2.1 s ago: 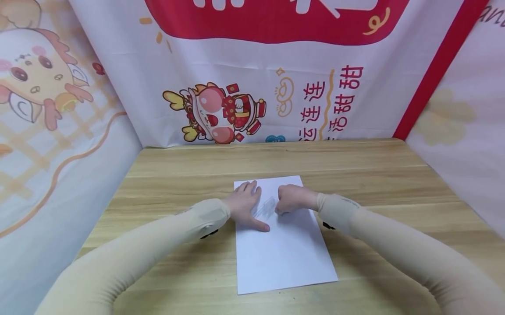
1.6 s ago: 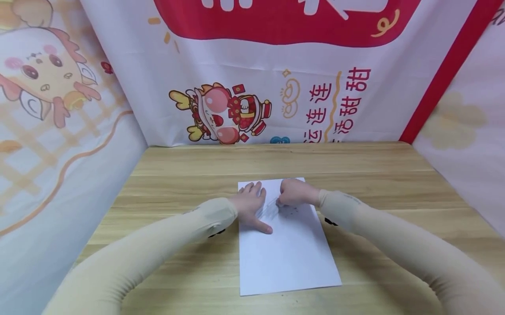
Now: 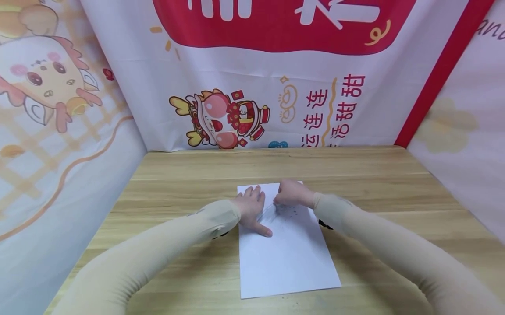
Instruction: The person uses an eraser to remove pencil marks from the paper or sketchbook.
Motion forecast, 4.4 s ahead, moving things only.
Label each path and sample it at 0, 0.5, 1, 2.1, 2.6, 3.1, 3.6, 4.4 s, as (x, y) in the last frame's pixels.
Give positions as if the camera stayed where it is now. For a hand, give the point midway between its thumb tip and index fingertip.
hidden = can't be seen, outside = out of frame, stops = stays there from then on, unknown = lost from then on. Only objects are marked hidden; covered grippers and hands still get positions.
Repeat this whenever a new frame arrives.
small eraser: (276, 204) (279, 214) (277, 209) (276, 211) (278, 217) (277, 218) (276, 218) (278, 208)
right hand: (274, 202) (276, 209) (274, 204) (274, 208) (275, 210) (274, 210) (274, 212) (275, 207)

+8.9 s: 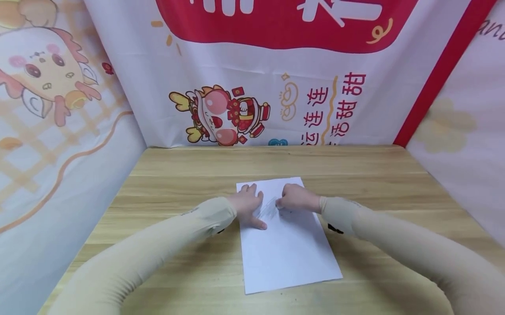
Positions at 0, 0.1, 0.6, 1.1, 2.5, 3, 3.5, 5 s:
small eraser: (279, 206) (278, 205) (275, 211) (273, 218) (274, 214) (271, 220) hidden hidden

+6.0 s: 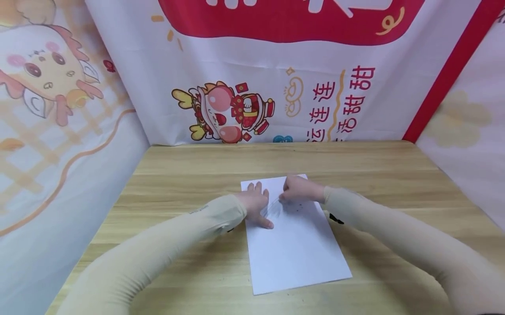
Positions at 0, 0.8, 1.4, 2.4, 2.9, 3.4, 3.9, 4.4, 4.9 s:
small eraser: (282, 201) (279, 196) (280, 207) (281, 206) (281, 206) (281, 205) (281, 206) (278, 211) (277, 215)
right hand: (278, 196) (276, 195) (277, 202) (277, 201) (278, 200) (279, 201) (280, 205) (277, 207) (277, 210)

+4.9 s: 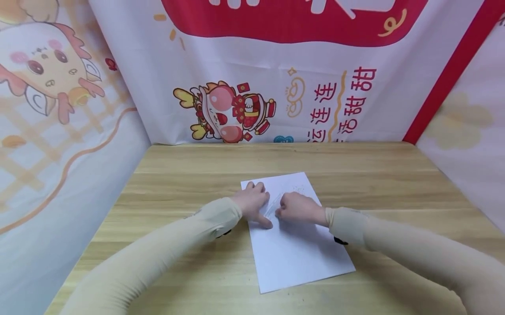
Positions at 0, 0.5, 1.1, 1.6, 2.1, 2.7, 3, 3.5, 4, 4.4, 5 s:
small eraser: (278, 215) (279, 212) (280, 208) (282, 203) (283, 206) (281, 199) (278, 189) (279, 186) (280, 191) stops

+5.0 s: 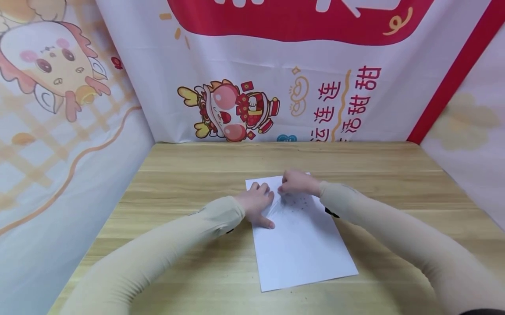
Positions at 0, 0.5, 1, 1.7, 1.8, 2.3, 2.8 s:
small eraser: (280, 192) (282, 196) (282, 196) (285, 203) (280, 194) (280, 196) (282, 199)

